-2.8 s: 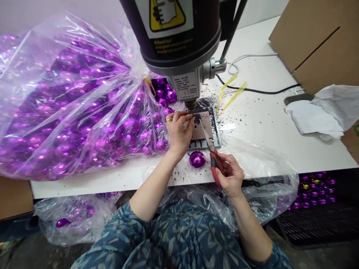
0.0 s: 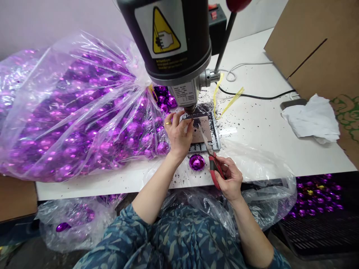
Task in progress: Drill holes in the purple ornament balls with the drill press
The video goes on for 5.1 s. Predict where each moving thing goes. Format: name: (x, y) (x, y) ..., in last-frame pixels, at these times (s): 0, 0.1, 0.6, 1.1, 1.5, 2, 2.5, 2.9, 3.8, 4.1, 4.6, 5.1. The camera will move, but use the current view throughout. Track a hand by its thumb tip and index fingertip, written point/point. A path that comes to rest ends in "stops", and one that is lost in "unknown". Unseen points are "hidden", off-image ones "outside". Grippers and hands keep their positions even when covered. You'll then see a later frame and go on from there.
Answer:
red and black handled scissors: (212, 155) (211, 155) (211, 155) (211, 155) (211, 154) (212, 154) (212, 155) (212, 148) (212, 147) (211, 147) (211, 148) (207, 148)
right hand: (212, 169)/(214, 158) (212, 169)/(214, 158) (212, 169)/(214, 158) (211, 169)/(213, 158) (212, 169)/(213, 158) (212, 169)/(213, 158) (215, 168)/(216, 154) (216, 160)/(216, 148) (217, 160)/(215, 147) (216, 160)/(213, 147) (214, 163)/(214, 149) (212, 162)/(210, 148)

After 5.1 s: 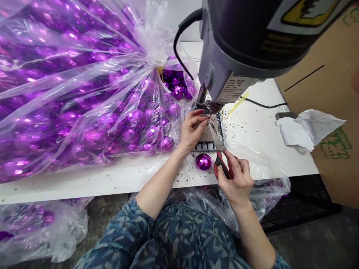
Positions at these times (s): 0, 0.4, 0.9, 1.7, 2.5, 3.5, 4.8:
red and black handled scissors: (219, 149) (215, 150) (222, 149) (230, 149) (223, 148) stops
left hand: (208, 121)/(209, 120) (208, 120)/(210, 119) (207, 120)/(209, 120) (207, 120)/(209, 119) (208, 121)/(209, 120) (199, 117)/(202, 116) (203, 117)/(203, 117)
right hand: (222, 164)/(225, 151) (214, 165)/(220, 152) (225, 164)/(226, 150) (233, 162)/(234, 149) (226, 162)/(227, 149) (226, 163)/(227, 149) (226, 160)/(227, 147)

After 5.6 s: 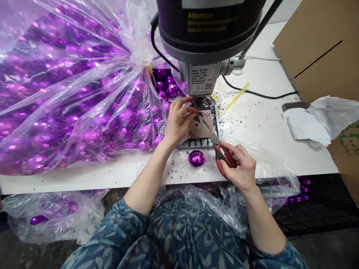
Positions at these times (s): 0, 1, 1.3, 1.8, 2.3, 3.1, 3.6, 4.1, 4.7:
red and black handled scissors: (217, 143) (224, 139) (225, 137) (225, 138) (225, 137) (224, 138) (224, 141) (231, 137) (227, 143)
right hand: (222, 157)/(220, 143) (233, 152)/(223, 138) (237, 152)/(229, 136) (239, 152)/(230, 135) (237, 152)/(228, 134) (235, 152)/(231, 139) (227, 155)/(226, 141) (235, 154)/(232, 142) (232, 156)/(230, 147)

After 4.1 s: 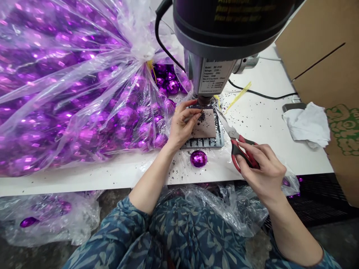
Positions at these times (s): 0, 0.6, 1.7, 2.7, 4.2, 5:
red and black handled scissors: (236, 138) (230, 144) (242, 128) (237, 131) (237, 131) (246, 131)
left hand: (199, 114)/(200, 113) (200, 113)/(198, 116) (192, 124)/(192, 126) (190, 122)/(193, 125) (192, 124)/(194, 126) (199, 111)/(199, 113)
right hand: (238, 155)/(236, 143) (234, 156)/(232, 147) (235, 130)/(231, 126) (200, 116)/(200, 119) (199, 113)/(200, 115) (247, 143)/(247, 138)

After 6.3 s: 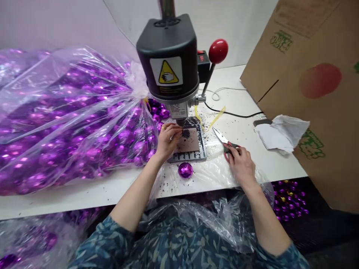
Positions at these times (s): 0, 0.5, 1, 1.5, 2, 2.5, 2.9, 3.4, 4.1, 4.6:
red and black handled scissors: (227, 144) (226, 143) (229, 141) (208, 150) (204, 151) stops
right hand: (229, 154)/(228, 147) (229, 154)/(229, 147) (230, 156)/(231, 146) (210, 162)/(211, 149) (207, 161)/(207, 146) stops

